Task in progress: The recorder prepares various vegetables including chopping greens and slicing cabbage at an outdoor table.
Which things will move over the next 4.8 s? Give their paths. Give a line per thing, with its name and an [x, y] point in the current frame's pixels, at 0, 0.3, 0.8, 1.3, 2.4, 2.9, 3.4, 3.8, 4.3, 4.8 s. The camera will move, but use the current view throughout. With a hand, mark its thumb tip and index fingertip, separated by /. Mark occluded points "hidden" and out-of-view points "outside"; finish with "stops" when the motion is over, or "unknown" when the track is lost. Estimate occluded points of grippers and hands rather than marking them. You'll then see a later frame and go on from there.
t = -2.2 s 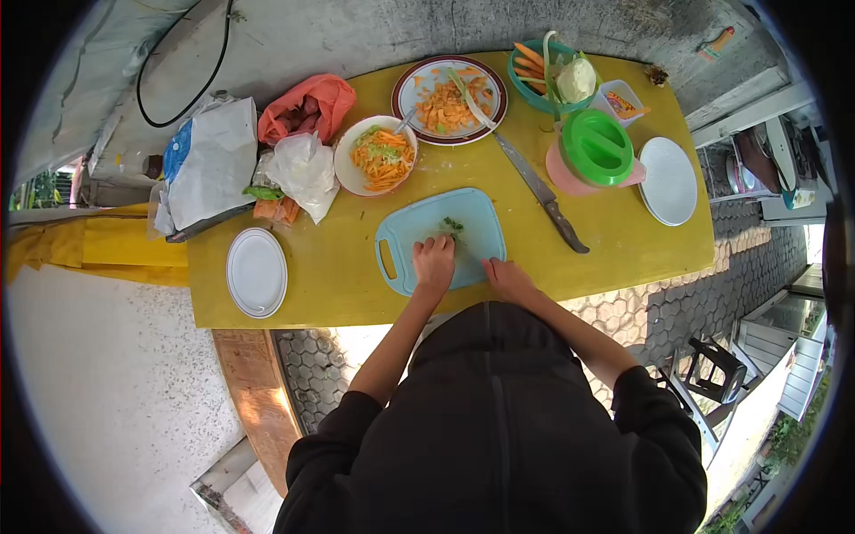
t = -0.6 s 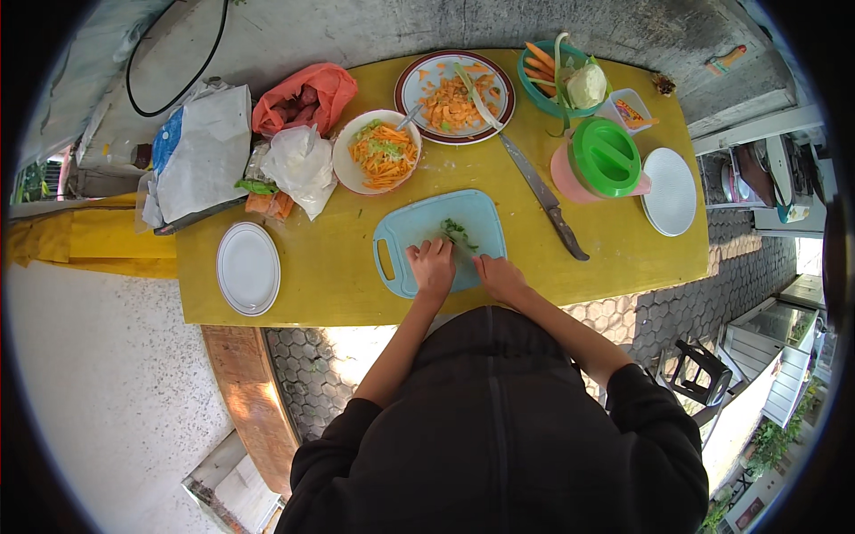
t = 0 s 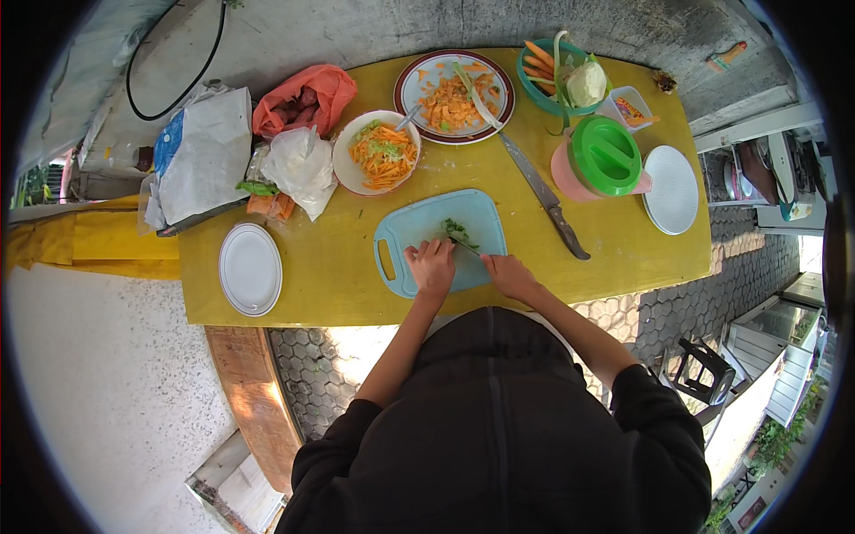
right hand: [486, 260]/[496, 271] [484, 259]/[492, 272] [479, 262]/[491, 273] [484, 255]/[492, 269] [480, 259]/[491, 269] [483, 261]/[491, 273] [487, 260]/[498, 272] [479, 249]/[493, 261] [480, 251]/[496, 262] [478, 252]/[495, 254]

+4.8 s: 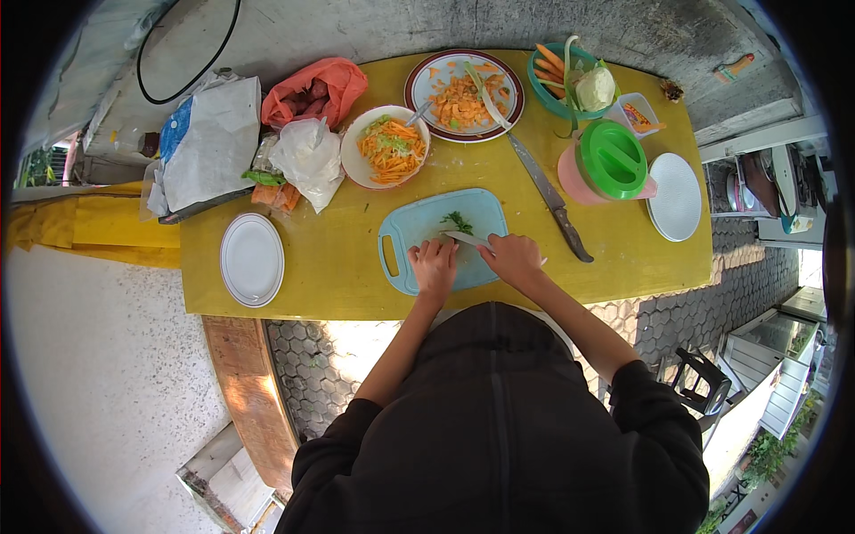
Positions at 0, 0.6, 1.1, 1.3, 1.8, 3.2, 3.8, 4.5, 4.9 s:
small kitchen knife: [482, 244] [485, 241] [480, 261] stops
right hand: [482, 250]/[498, 253] [488, 248]/[505, 256] [486, 263]/[495, 277] stops

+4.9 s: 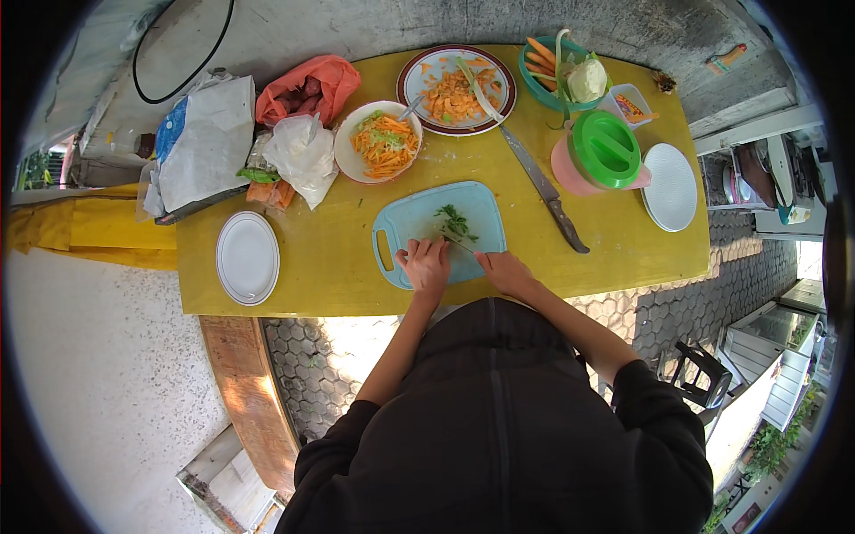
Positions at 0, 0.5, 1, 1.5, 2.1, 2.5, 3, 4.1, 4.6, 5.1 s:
small kitchen knife: [473, 251] [464, 254] [470, 256] [465, 257] [473, 255] [467, 249] [467, 257] [458, 256] [472, 251] [456, 255]

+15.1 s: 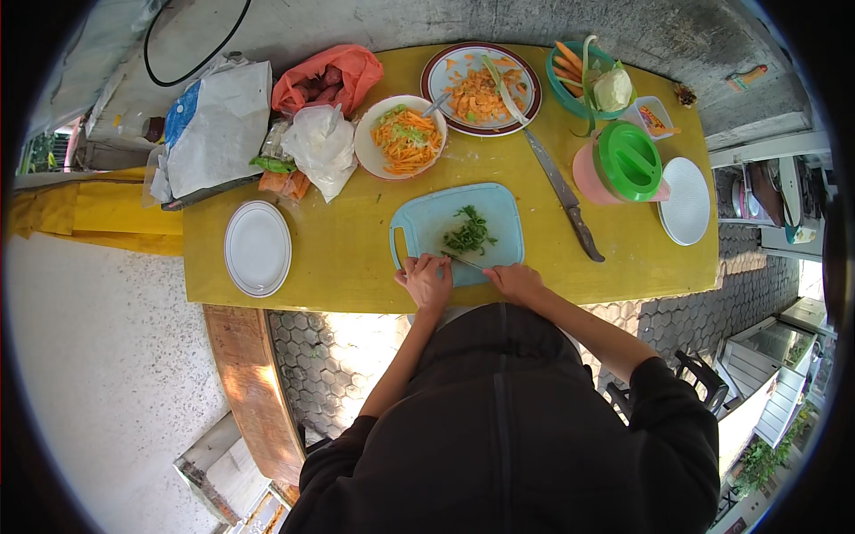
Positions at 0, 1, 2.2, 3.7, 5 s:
small kitchen knife: [481, 270] [478, 269] [468, 265] [511, 257] [505, 254]
bunch of leafy greens: [469, 232] [468, 231] [466, 231] [467, 231] [452, 221]
left hand: [447, 262]/[446, 264] [445, 262]/[443, 263] [446, 261]/[447, 261] [398, 255]/[390, 251] [385, 276]/[392, 259]
right hand: [484, 270]/[498, 279] [483, 270]/[497, 280] [478, 270]/[492, 282] [516, 266]/[528, 261] [514, 264]/[525, 255]

